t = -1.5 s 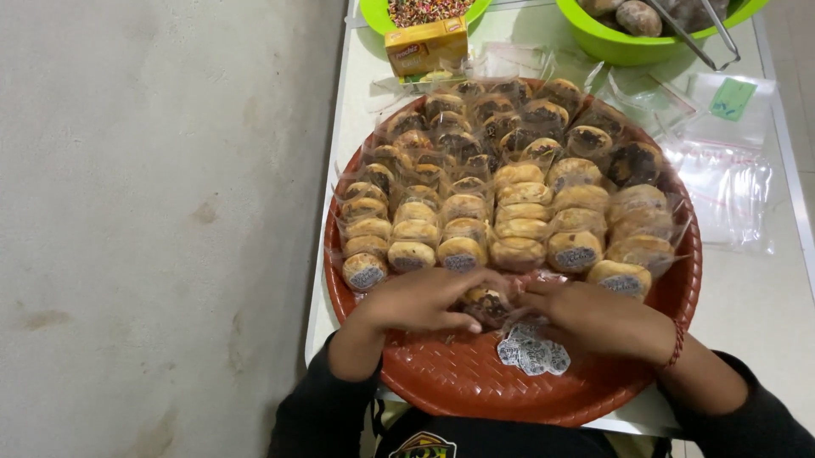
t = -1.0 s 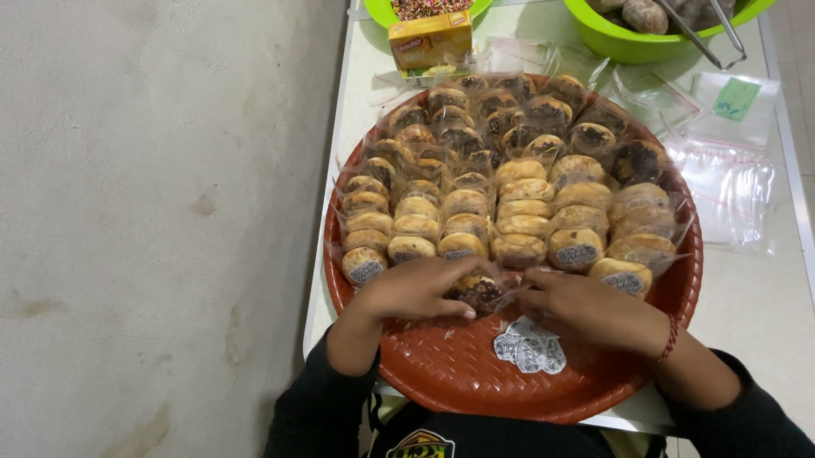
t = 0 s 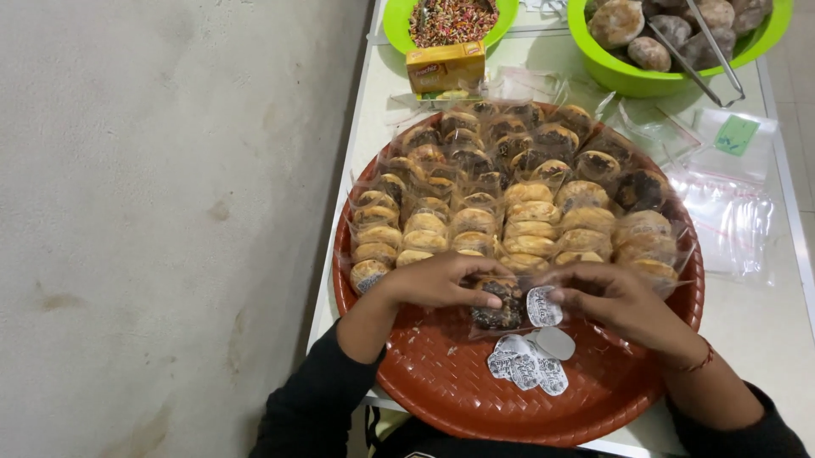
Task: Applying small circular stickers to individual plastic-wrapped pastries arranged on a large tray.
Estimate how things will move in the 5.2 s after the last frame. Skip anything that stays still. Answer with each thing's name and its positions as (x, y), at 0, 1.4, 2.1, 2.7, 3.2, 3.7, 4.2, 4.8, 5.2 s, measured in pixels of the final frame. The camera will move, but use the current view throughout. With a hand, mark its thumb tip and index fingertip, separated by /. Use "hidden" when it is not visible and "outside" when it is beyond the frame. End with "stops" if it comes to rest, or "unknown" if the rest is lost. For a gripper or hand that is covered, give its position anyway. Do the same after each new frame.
wrapped chocolate-topped pastry: (497, 303) (510, 288) (516, 304) (707, 151) (648, 169) (646, 182) (652, 178) (637, 176) (627, 182)
round printed sticker: (544, 307) (517, 293) (520, 316) (706, 159) (642, 171) (643, 188) (640, 183) (637, 178) (631, 185)
left hand: (494, 303)/(512, 282) (506, 293)/(519, 267) (509, 317)/(522, 288) (552, 360)/(558, 325) (576, 331)/(593, 301) (576, 329)/(586, 298) (576, 328)/(582, 303) stops
right hand: (556, 298)/(537, 286) (577, 285)/(539, 294) (541, 338)/(542, 266) (700, 186)/(748, 150) (657, 182)/(681, 156) (660, 196)/(677, 174) (669, 186)/(673, 166) (652, 177)/(652, 161) (652, 187)/(649, 180)

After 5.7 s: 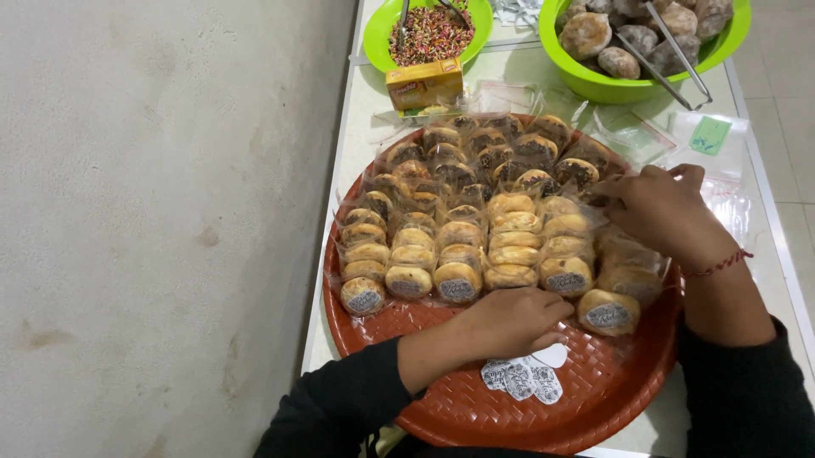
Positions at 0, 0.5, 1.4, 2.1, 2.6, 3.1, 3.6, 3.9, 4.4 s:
wrapped chocolate ring pastry: (621, 196) (621, 196) (672, 162) (528, 323) (474, 328) (470, 329) (470, 329) (478, 331) (492, 302)
round printed sticker: hidden hidden hidden hidden hidden (543, 301) (542, 301) (541, 294) (561, 286)
left hand: (561, 339)/(566, 314) (575, 353)/(590, 332) (588, 391)/(603, 333) (516, 344)/(502, 272) (468, 351)/(468, 293) (462, 346)/(473, 302) (460, 344)/(476, 300) (467, 343)/(488, 299) (478, 304)/(494, 270)
right hand: (617, 205)/(592, 198) (649, 181)/(672, 178) (705, 170)/(715, 165) (577, 311)/(564, 288) (542, 372)/(541, 342) (549, 301)/(546, 301) (545, 292)/(529, 292) (550, 296)/(524, 283) (570, 285)/(564, 274)

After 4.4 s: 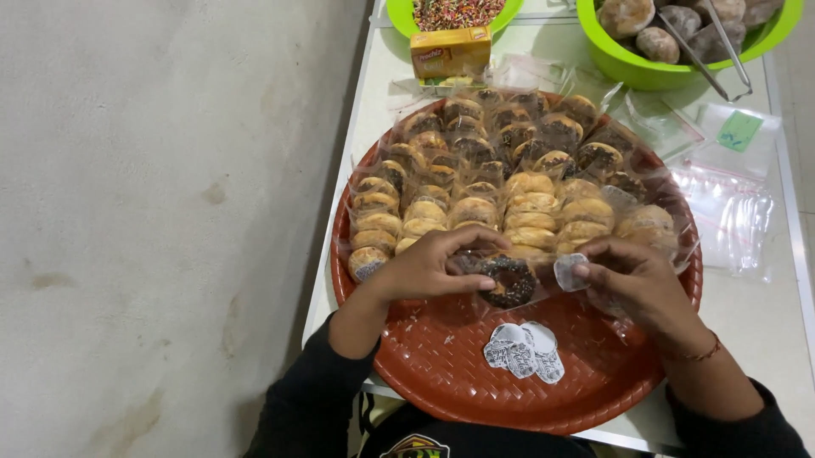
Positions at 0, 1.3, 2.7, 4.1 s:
round printed sticker: (570, 272) (521, 277) (506, 279) (505, 283)
right hand: (580, 272)/(575, 260) (584, 267)/(546, 275) (575, 285)/(530, 290) (551, 308)/(513, 289)

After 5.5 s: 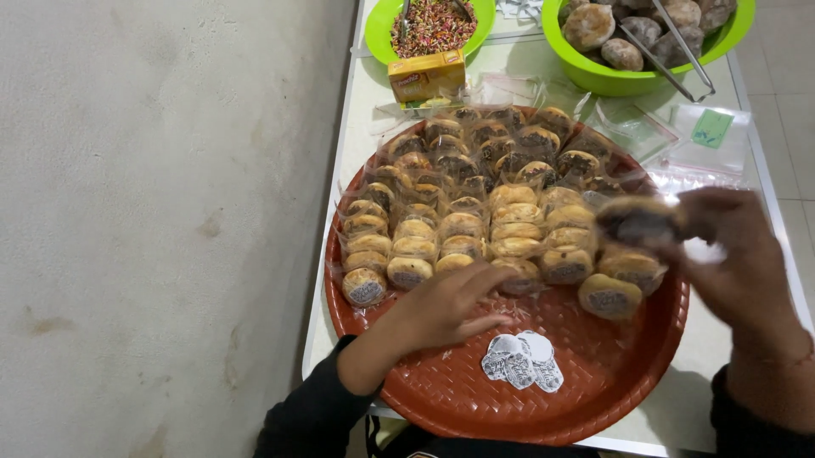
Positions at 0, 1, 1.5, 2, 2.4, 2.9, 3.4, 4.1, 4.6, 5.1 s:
wrapped chocolate ring pastry: (638, 223) (663, 170) (634, 183) (632, 181) (627, 175) stops
round printed sticker: (642, 230) (660, 177) hidden hidden hidden hidden hidden hidden hidden hidden
wrapped chocolate-sprinkled pastry: (536, 176) (536, 176) (536, 176) (536, 176) (536, 176) (536, 176) (536, 176) (536, 176) (549, 133) (532, 257)
left hand: (508, 325)/(518, 275) (587, 391)/(614, 329) (588, 388)/(604, 320) (594, 382)/(603, 312) (594, 391)/(609, 324) (594, 392)/(611, 326) (594, 390)/(604, 323) (600, 374)/(612, 323) (592, 333)/(611, 317) (526, 271)/(532, 221)
right hand: (648, 245)/(686, 207) (674, 176)/(689, 163) (647, 183)/(647, 171) (648, 189)/(647, 172) (671, 158)/(680, 136) (647, 178)/(642, 179) (667, 218)/(672, 228) (588, 156)/(582, 151) (570, 139)/(577, 129) (568, 247)/(583, 195)

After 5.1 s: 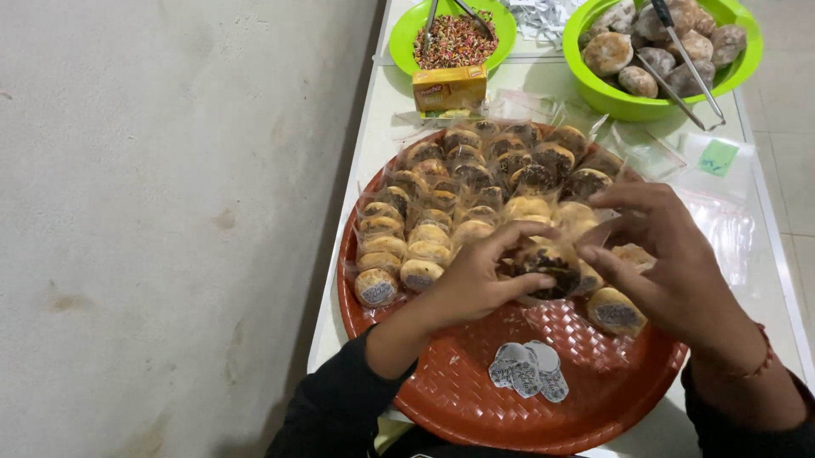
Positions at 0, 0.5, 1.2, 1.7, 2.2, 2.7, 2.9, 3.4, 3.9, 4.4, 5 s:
wrapped chocolate-sprinkled pastry: (545, 270) (503, 313) (506, 302) (502, 298) (501, 291) (499, 288) (499, 288) (499, 288) (495, 297) (494, 308) (497, 320)
round printed sticker: hidden hidden hidden hidden hidden (539, 346) (535, 341) (540, 331) (542, 309) (545, 293) (522, 314)
left hand: (545, 281)/(551, 234) (493, 323)/(526, 294) (502, 313)/(528, 280) (499, 311)/(524, 276) (495, 302)/(520, 265) (496, 298)/(520, 259) (497, 298)/(521, 258) (496, 296)/(519, 257) (497, 307)/(521, 262) (497, 314)/(517, 258) (508, 328)/(533, 256)
right hand: (586, 261)/(603, 212) (544, 354)/(511, 333) (526, 355)/(513, 345) (529, 350)/(536, 356) (535, 341)/(525, 336) (528, 329)/(519, 330) (525, 323)/(515, 326) (531, 317)/(515, 313) (541, 293)/(531, 282) (566, 284)/(559, 255) (552, 304)/(541, 254)

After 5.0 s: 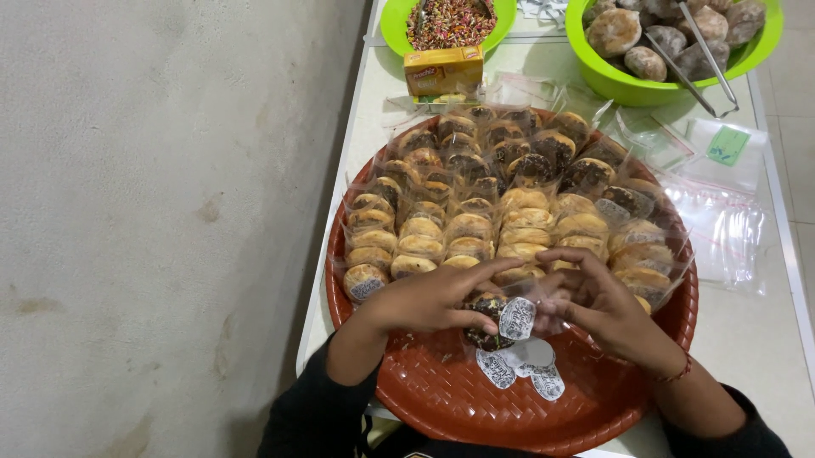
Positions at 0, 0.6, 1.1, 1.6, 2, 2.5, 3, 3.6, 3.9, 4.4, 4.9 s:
wrapped chocolate-sprinkled pastry: (490, 321) (493, 299) (492, 305) (502, 304) (521, 302) (691, 175) (586, 139) (566, 175) (558, 182) (555, 179) (529, 188)
round printed sticker: (516, 318) (512, 293) (497, 307) (502, 314) (521, 312) (689, 183) (582, 144) hidden hidden hidden hidden
left hand: (500, 335)/(529, 257) (499, 313)/(512, 234) (494, 325)/(514, 242) (505, 323)/(530, 251) (525, 328)/(534, 251) (522, 315)/(527, 294) (508, 348)/(539, 299) (504, 352)/(533, 301) (505, 352)/(525, 302) (503, 352)/(521, 303) (502, 353)/(516, 309)
right hand: (548, 306)/(538, 253) (589, 287)/(536, 283) (567, 311)/(515, 301) (529, 337)/(526, 269) (537, 322)/(531, 295) (704, 201)/(729, 178) (602, 147)/(610, 141) (571, 175)/(572, 166) (567, 181)/(567, 181) (561, 178)/(548, 161) (549, 170)/(548, 170)

